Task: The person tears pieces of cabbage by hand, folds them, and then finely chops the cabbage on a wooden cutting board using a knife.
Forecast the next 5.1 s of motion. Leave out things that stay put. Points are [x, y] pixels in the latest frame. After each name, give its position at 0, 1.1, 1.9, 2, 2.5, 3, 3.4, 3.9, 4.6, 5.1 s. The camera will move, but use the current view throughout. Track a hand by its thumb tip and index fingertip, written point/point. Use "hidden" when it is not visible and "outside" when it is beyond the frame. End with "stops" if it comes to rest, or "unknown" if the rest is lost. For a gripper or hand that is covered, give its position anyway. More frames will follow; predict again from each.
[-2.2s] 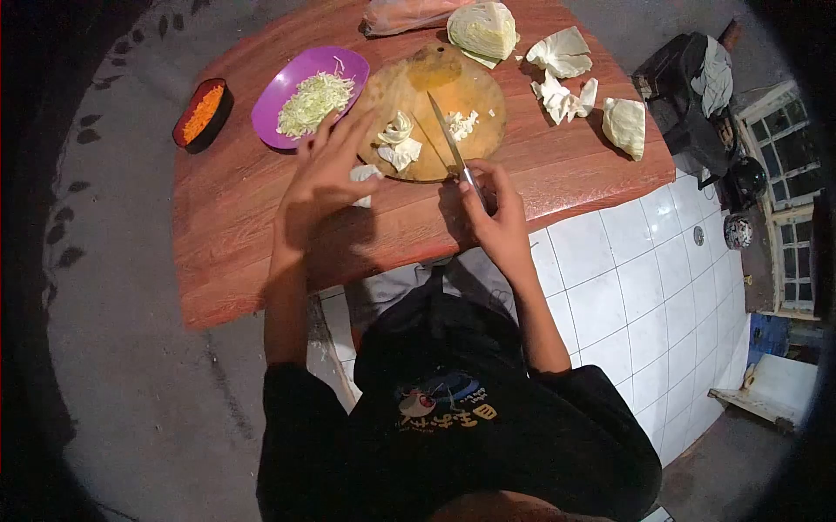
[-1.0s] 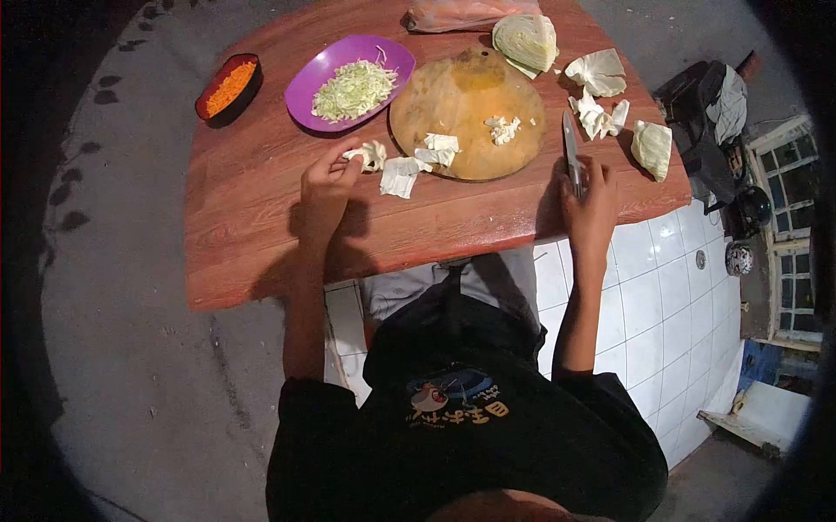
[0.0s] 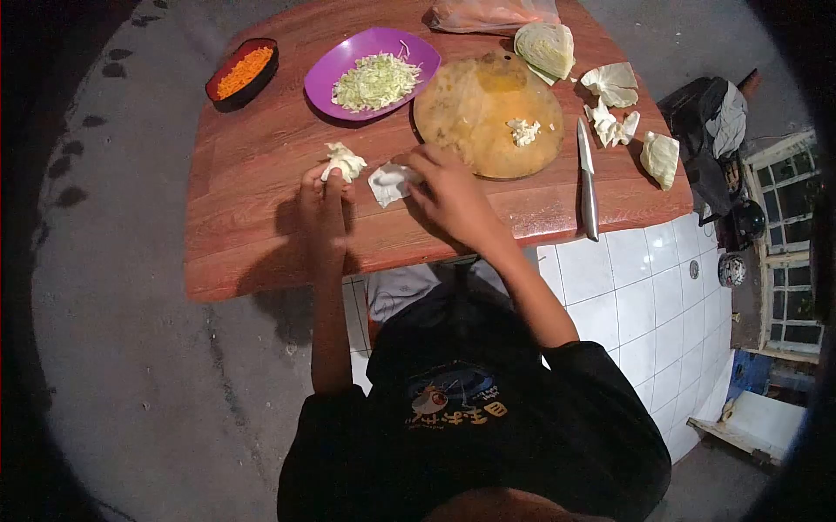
pale cabbage leaf piece: hidden [448, 158] [451, 150] [452, 151] [446, 161] [450, 150] [448, 141] [480, 156] [410, 164] [402, 120]
curled cabbage scrap: [342, 162] [416, 162] [391, 174] [387, 178] [419, 158] [440, 160] [428, 172] [394, 170] [345, 168] [355, 165]
left hand: [337, 171]/[335, 166] [397, 171]/[386, 150] [389, 185]/[379, 171] [391, 183]/[379, 163] [428, 157]/[431, 149] [439, 168]/[440, 158] [425, 175]/[423, 161] [450, 203]/[449, 193] [404, 168]/[405, 155] [355, 163]/[355, 162]
right hand: [418, 181]/[408, 160] [429, 159]/[433, 155] [455, 148]/[466, 152] [455, 149]/[465, 155] [436, 164]/[437, 169] [465, 145]/[461, 143] [469, 134]/[469, 134] [500, 149]/[501, 149] [422, 176]/[423, 162] [416, 142]/[419, 140]

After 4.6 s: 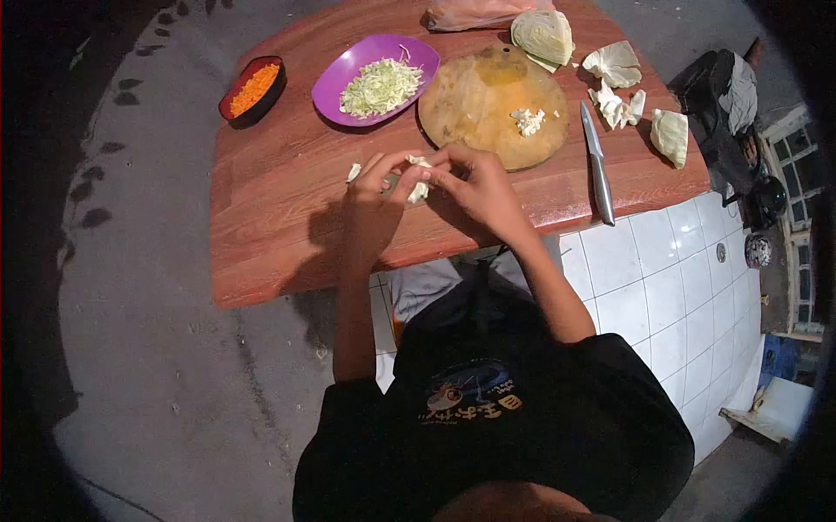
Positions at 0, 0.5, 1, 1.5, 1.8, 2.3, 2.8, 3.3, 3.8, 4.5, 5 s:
pale cabbage leaf piece: [419, 163] [406, 122] [396, 155] [447, 148] [462, 152] [469, 154] [462, 168] [465, 169] [462, 180] [470, 172] [466, 181]
left hand: [410, 167]/[411, 154] [364, 167]/[364, 166] [390, 160]/[393, 156] [438, 159]/[437, 146] [448, 159]/[453, 148] [456, 162]/[462, 146] [455, 176]/[455, 159] [449, 179]/[449, 155] [451, 184]/[453, 170] [466, 184]/[457, 160] [460, 185]/[448, 165]
right hand: [429, 174]/[429, 160] [419, 141]/[422, 139] [407, 159]/[406, 147] [449, 150]/[446, 147] [466, 155]/[467, 141] [468, 166]/[470, 146] [471, 173]/[464, 160] [468, 179]/[463, 161] [472, 192]/[466, 174] [482, 184]/[477, 164] [483, 203]/[473, 172]

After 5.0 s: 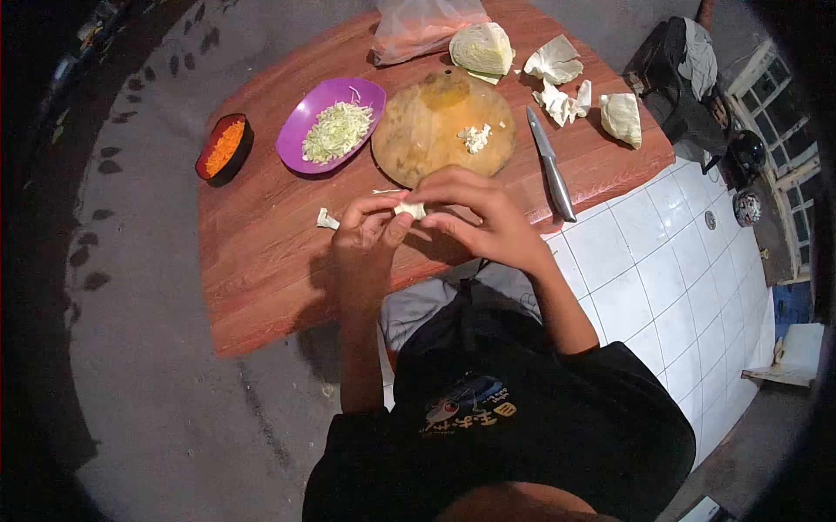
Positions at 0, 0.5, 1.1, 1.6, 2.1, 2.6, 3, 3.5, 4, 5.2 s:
steel kitchen knife: [550, 162] [550, 162] [551, 157] [477, 180] [469, 180] [469, 179] [468, 181] [470, 183] [458, 175] [466, 186]
pale cabbage leaf piece: [410, 210] [427, 195] [450, 160] [444, 168] [443, 170] [453, 167] stops
left hand: [407, 214]/[395, 198] [424, 204]/[416, 185] [447, 161]/[441, 153] [448, 166]/[445, 162] [448, 168]/[442, 164] [450, 169]/[445, 166] [451, 167]/[446, 164] [449, 167]/[444, 162] stops
right hand: [426, 227]/[413, 201] [445, 201]/[443, 185] [551, 175]/[557, 156] [485, 209]/[490, 193] [483, 227]/[484, 196] [464, 215]/[476, 186] [464, 221]/[474, 190] [462, 223]/[474, 188] [462, 215]/[466, 195] [472, 223]/[479, 201]

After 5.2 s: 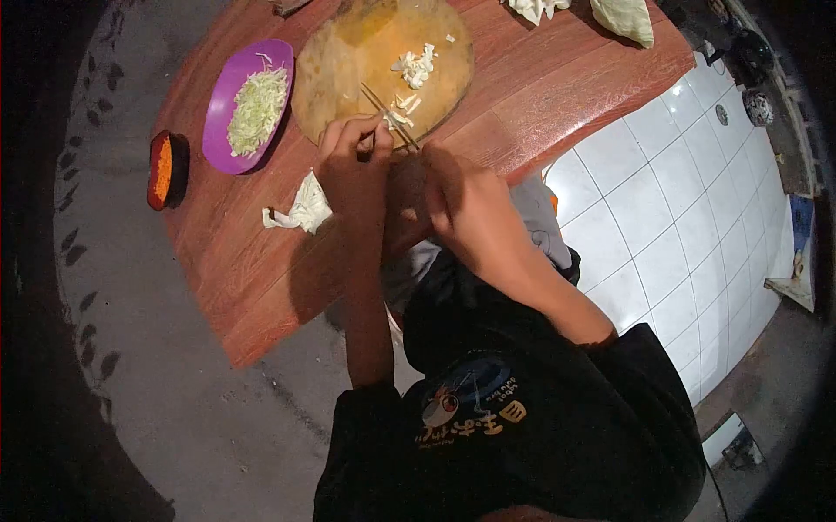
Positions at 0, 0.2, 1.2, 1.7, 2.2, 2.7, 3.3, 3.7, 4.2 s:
steel kitchen knife: [410, 141] [411, 142] [419, 144] [410, 145] [393, 138] [409, 146] [397, 149] stops
pale cabbage leaf piece: [389, 120] [389, 121] [382, 120] [381, 121] [378, 123] [379, 126] stops
right hand: [430, 191]/[431, 158] [434, 186]/[435, 170] [444, 186]/[443, 165] [429, 187]/[429, 168] [405, 185]/[393, 147] [420, 197]/[425, 163] [406, 206]/[407, 167] [418, 213]/[419, 169] [412, 206]/[416, 176]

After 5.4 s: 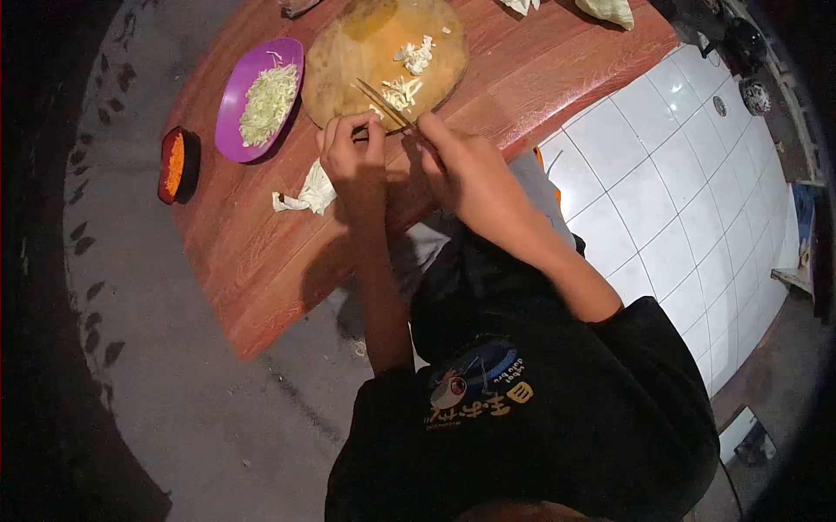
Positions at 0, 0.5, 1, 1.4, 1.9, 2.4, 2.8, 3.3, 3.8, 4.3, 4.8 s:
steel kitchen knife: [409, 124] [404, 134] [396, 132] [394, 130] [426, 139] [448, 94] [472, 103] [464, 100] [440, 128] [460, 72] [446, 72]
left hand: [374, 119]/[368, 119] [374, 120]/[370, 120] [373, 121]/[369, 120] [374, 121]/[370, 119] [373, 121]/[370, 119] [374, 115]/[367, 114] [378, 99]/[376, 93] [364, 109]/[360, 108] [319, 119]/[324, 111] [281, 196]/[286, 191] [299, 216]/[280, 202]
right hand: [427, 163]/[420, 127] [422, 174]/[417, 143] [408, 187]/[407, 149] [399, 183]/[395, 143] [428, 178]/[420, 152] [438, 130]/[445, 117] [474, 124]/[487, 118] [479, 115]/[480, 100] [457, 132]/[459, 116] [461, 86]/[469, 73] [436, 109]/[449, 103]

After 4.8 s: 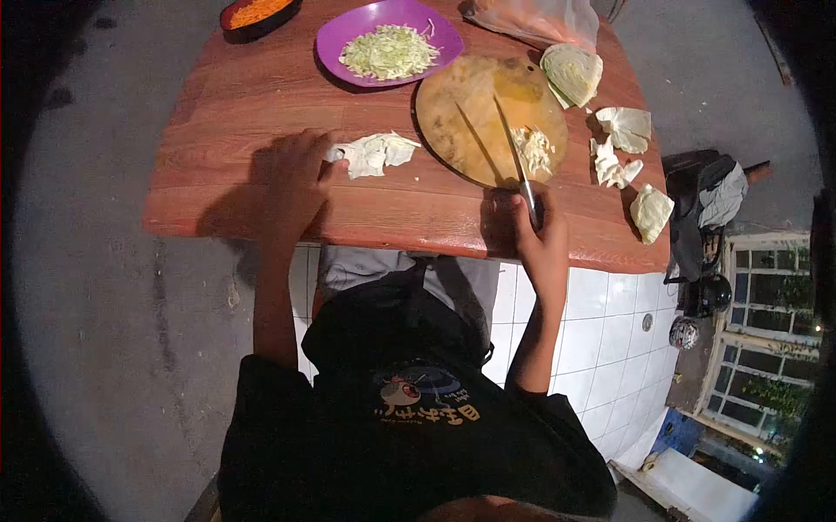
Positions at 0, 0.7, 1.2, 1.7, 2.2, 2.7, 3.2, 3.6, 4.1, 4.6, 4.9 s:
steel kitchen knife: [520, 170] [442, 209] stops
flat white cabbage leaf: [375, 154] [375, 154] [375, 154] [375, 154] [386, 144] [470, 141] [466, 147] [468, 147] [467, 152] stops
curled cabbage scrap: [334, 154] [315, 157] stops
left hand: [338, 163]/[335, 137] [317, 154]/[315, 130] [336, 147]/[338, 125] [347, 146]/[362, 115] [353, 137]/[374, 105] [461, 127]/[483, 105] [460, 136]/[485, 109] [458, 137]/[485, 106] [462, 140]/[488, 103] [459, 142]/[493, 112] [459, 143]/[481, 108]
right hand: [516, 198]/[521, 199] [456, 226]/[453, 198] [449, 230]/[456, 198] [448, 219]/[449, 191] [445, 185]/[441, 150] [489, 142]/[485, 124] [484, 145]/[484, 131] [483, 145]/[481, 135] [491, 158]/[480, 143] [483, 156]/[482, 137] [482, 159]/[482, 142]

